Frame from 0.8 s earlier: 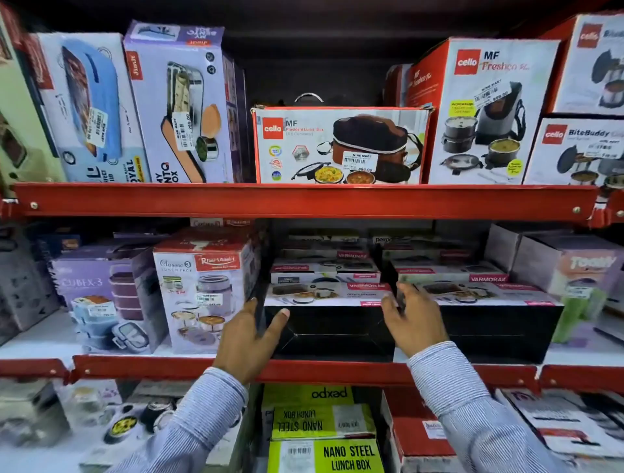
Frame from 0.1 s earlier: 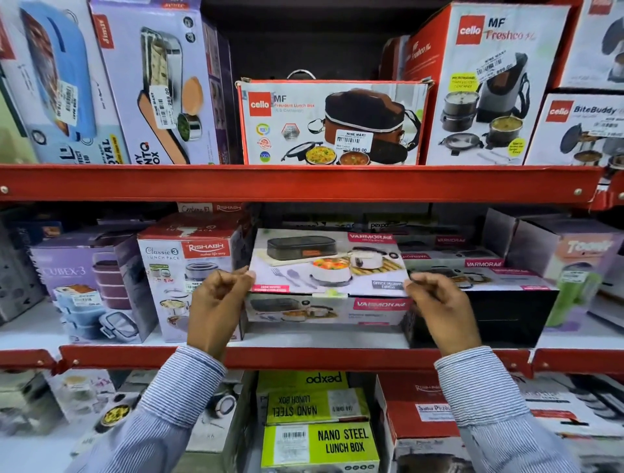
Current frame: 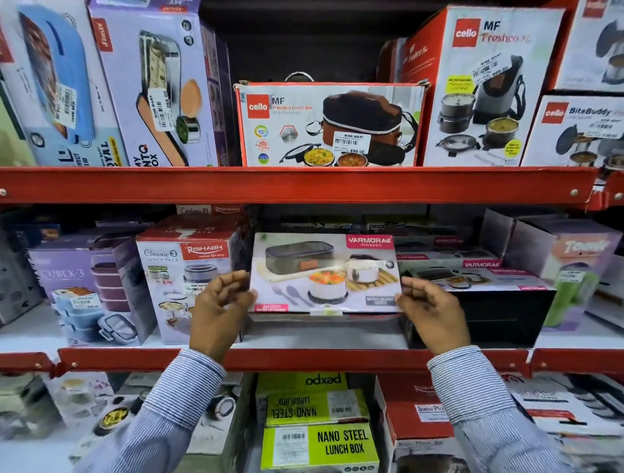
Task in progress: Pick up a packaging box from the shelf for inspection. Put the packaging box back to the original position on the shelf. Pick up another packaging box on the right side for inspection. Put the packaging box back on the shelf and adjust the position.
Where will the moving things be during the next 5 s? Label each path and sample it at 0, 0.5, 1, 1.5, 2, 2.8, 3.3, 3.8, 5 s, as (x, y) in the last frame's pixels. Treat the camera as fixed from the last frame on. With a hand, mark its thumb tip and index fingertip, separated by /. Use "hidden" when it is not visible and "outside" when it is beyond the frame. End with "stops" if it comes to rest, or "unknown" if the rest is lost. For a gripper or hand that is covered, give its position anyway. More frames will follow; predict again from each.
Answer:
white and pink Varmora lunch box carton: (325, 276) (321, 309) stops
white and pink Varmora lunch box carton: (487, 310) (487, 310) (487, 310) (521, 305) (560, 292) (482, 306) (477, 307) (481, 311) (472, 310)
left hand: (255, 296)/(250, 279) (249, 343)/(256, 318) (320, 307)/(321, 301) (466, 298)/(410, 284) (457, 260)/(428, 287) (419, 335)/(402, 308) (419, 330)/(397, 310) (418, 337)/(402, 317) (256, 335)/(241, 312)
right hand: (396, 301)/(398, 284) (378, 339)/(385, 327) (454, 324)/(458, 315) (555, 294)/(558, 292) (598, 270)/(577, 279) (527, 333)/(525, 311) (524, 332)/(522, 314) (535, 339)/(530, 321) (368, 346)/(384, 314)

